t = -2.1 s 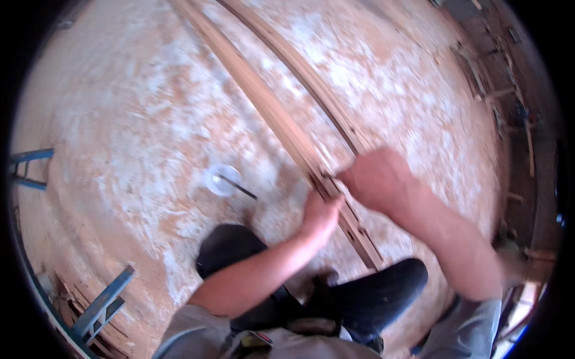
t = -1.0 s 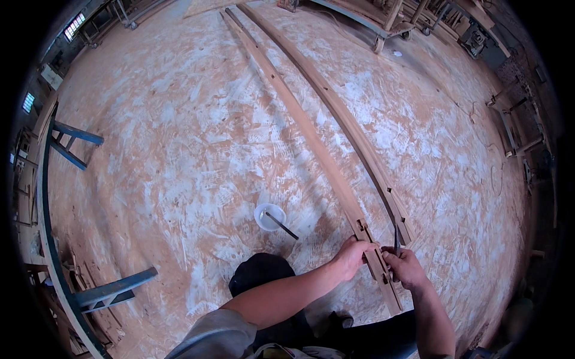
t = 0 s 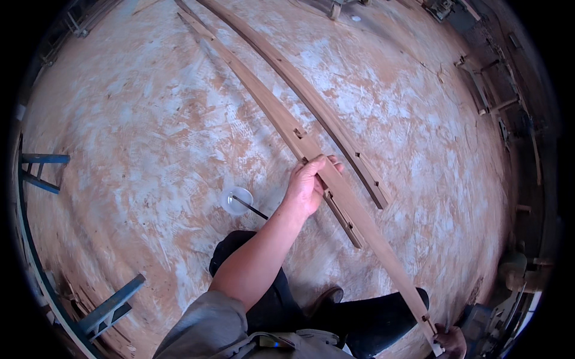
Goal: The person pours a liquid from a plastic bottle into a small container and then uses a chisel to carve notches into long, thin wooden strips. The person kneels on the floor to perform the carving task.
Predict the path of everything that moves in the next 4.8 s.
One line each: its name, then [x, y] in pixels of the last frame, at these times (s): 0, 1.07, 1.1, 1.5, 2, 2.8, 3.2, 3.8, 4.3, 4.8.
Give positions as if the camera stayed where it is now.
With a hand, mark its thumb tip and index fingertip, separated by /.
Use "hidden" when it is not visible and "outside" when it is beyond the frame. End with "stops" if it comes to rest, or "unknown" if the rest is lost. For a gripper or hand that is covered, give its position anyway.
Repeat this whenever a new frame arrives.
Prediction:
wood-handled chisel: hidden [378, 219] [376, 219] [363, 213] [358, 207] [352, 208] [336, 201] [405, 248] [419, 296] [463, 282]
long notched wooden strip: [299, 142] [323, 181] [324, 183] [325, 182] [324, 182] [322, 183] [323, 182] [314, 157] [304, 158] [314, 178]
left hand: [321, 156]/[326, 154] [359, 225]/[360, 220] [360, 225]/[360, 220] [361, 225]/[360, 220] [363, 224]/[361, 218] [360, 227]/[358, 220] [359, 230]/[360, 222] [360, 237]/[379, 220] [272, 140]/[290, 138] [329, 185]/[333, 188]
right hand: [435, 335]/[435, 330] [390, 236]/[388, 222] [388, 234]/[385, 221] [377, 223]/[373, 219] [378, 219]/[371, 216] [376, 224]/[370, 212] [365, 202]/[369, 202] [393, 259]/[393, 259] [417, 311]/[410, 312] [455, 289]/[454, 283]

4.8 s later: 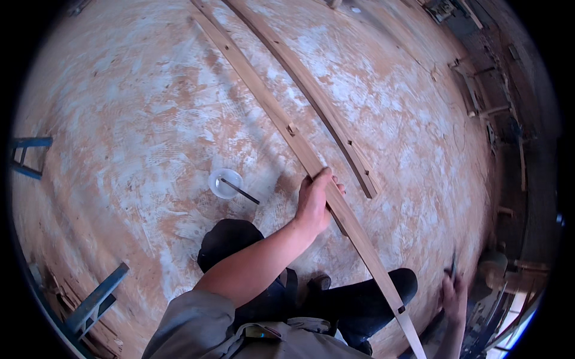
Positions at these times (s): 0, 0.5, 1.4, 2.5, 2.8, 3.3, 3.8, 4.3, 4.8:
wood-handled chisel: [453, 272] [374, 191] [355, 175] [394, 167] [371, 172] [391, 173] [396, 167] [381, 166] [390, 157]
long notched wooden strip: [310, 162] [333, 177] [331, 177] [350, 182] [353, 182] [358, 183] [354, 182] stops
left hand: [326, 170]/[329, 173] [364, 215]/[362, 204] [367, 221]/[353, 204] [368, 235]/[365, 219] [372, 231]/[371, 218] [379, 236]/[369, 213] [377, 235]/[362, 212] [370, 238]/[358, 217] [371, 235]/[359, 214]
right hand: [446, 278]/[443, 273] [390, 214]/[385, 194] [395, 199]/[381, 181] [404, 172]/[403, 168] [407, 194]/[411, 196] [426, 160]/[432, 170] [432, 166]/[431, 168] [401, 163]/[410, 162] [404, 161]/[405, 154]

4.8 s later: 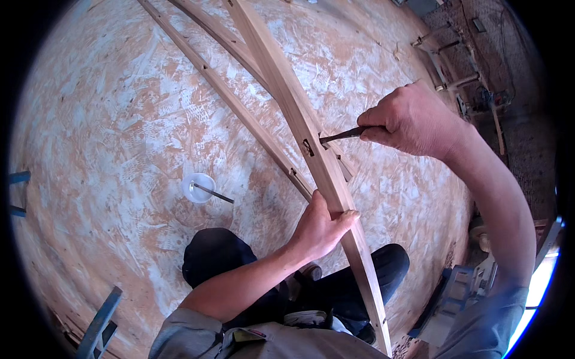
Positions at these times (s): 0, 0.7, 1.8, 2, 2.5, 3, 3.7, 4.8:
wood-handled chisel: [356, 132] [368, 138] [355, 140] [346, 137] [328, 147] [319, 143] [352, 139] [357, 189]
long notched wooden strip: [323, 166] [335, 165] [319, 163] [321, 161] [319, 162] [318, 161] [320, 161] [315, 160]
left hand: [351, 215]/[335, 196] [353, 221]/[354, 199] [358, 206]/[328, 186] [361, 206]/[326, 187] [357, 203]/[325, 189] [356, 200]/[325, 188] [354, 203]/[328, 188] [332, 201]/[331, 202]
right hand: [370, 134]/[371, 127] [378, 142]/[377, 135] [392, 143]/[395, 140] [381, 142]/[382, 138] [380, 160]/[375, 151] [362, 142]/[368, 138] [367, 142]/[377, 139] [349, 198]/[334, 195]

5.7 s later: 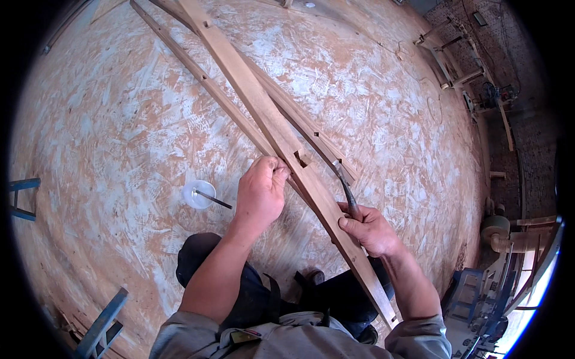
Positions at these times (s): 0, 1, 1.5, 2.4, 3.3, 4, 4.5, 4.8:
wood-handled chisel: [351, 201] [384, 212] [330, 172] [301, 167] [295, 163] [291, 160] [277, 156] [270, 157]
long notched wooden strip: [296, 165] [246, 136] [257, 157] [256, 152] [256, 148] [257, 143] [255, 146] [257, 147]
left hand: [283, 169]/[282, 172] [259, 139]/[260, 131] [293, 166]/[291, 161] [301, 168]/[294, 160] [304, 168]/[296, 157] [303, 165]/[300, 157] [304, 168]/[296, 157] [308, 172]/[302, 161]
right hand: [338, 219]/[345, 227] [379, 226]/[377, 223] [343, 189]/[336, 167] [319, 178]/[306, 161] [315, 175]/[310, 162] [324, 186]/[308, 164] [321, 169]/[309, 159] [315, 170]/[313, 168]

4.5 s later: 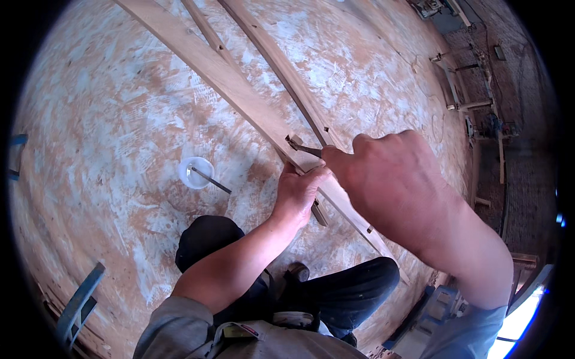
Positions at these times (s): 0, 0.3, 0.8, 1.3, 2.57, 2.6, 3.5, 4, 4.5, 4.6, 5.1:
wood-handled chisel: [315, 152] [306, 151] [319, 148] [326, 151] [335, 154] [336, 155] [364, 218] [301, 187] [320, 226] [316, 231] [301, 233]
long notched wooden strip: [277, 132] [278, 135] [285, 134] [292, 138] [260, 109] [259, 110] [238, 112] [218, 122] [257, 147] [257, 151] [264, 160]
left hand: [326, 166]/[317, 152] [331, 172]/[324, 158] [331, 176]/[320, 154] [331, 186]/[331, 168] [329, 182]/[331, 170] [331, 181]/[333, 170] [269, 134]/[273, 132] [283, 168]/[277, 171] [238, 114]/[232, 116] [222, 107]/[216, 109] [203, 93]/[199, 99]
right hand: [362, 177]/[350, 163] [354, 176]/[351, 173] [357, 168]/[359, 162] [368, 164]/[372, 163] [355, 168]/[369, 168] [358, 169]/[373, 171] [356, 225]/[354, 223] [297, 199]/[296, 197] [317, 231]/[322, 227] [312, 238]/[318, 229] [303, 239]/[309, 230]

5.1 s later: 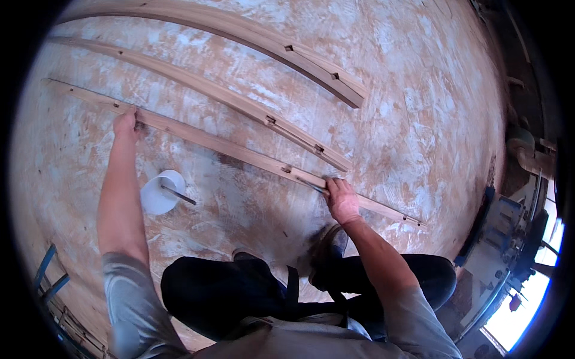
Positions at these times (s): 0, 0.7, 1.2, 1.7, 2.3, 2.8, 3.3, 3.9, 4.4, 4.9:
wood-handled chisel: [321, 189] [318, 143] [352, 173] [493, 242] [497, 241] [449, 229] [434, 222] [421, 233] [512, 278] [257, 89]
long notched wooden strip: [214, 142] [256, 185] stops
long notched wooden strip: [193, 81] [197, 83] [183, 76] [230, 121] [230, 120] [241, 120] [239, 120] [241, 116] [207, 81] [210, 115]
left hand: [139, 103]/[141, 110] [124, 121]/[126, 119] [177, 91]/[178, 100] [168, 89]/[189, 95] [174, 95]/[196, 105] [177, 93]/[199, 103] [176, 94]/[197, 103] [176, 96]/[199, 103] [209, 112]/[234, 111] [365, 225]/[367, 218]
right hand: [325, 195]/[329, 181] [316, 155]/[322, 143] [354, 180]/[362, 170] [475, 262]/[483, 225] [500, 249]/[490, 230] [465, 185]/[452, 191] [415, 200]/[410, 208] [379, 236]/[378, 229] [524, 285]/[496, 247] unknown

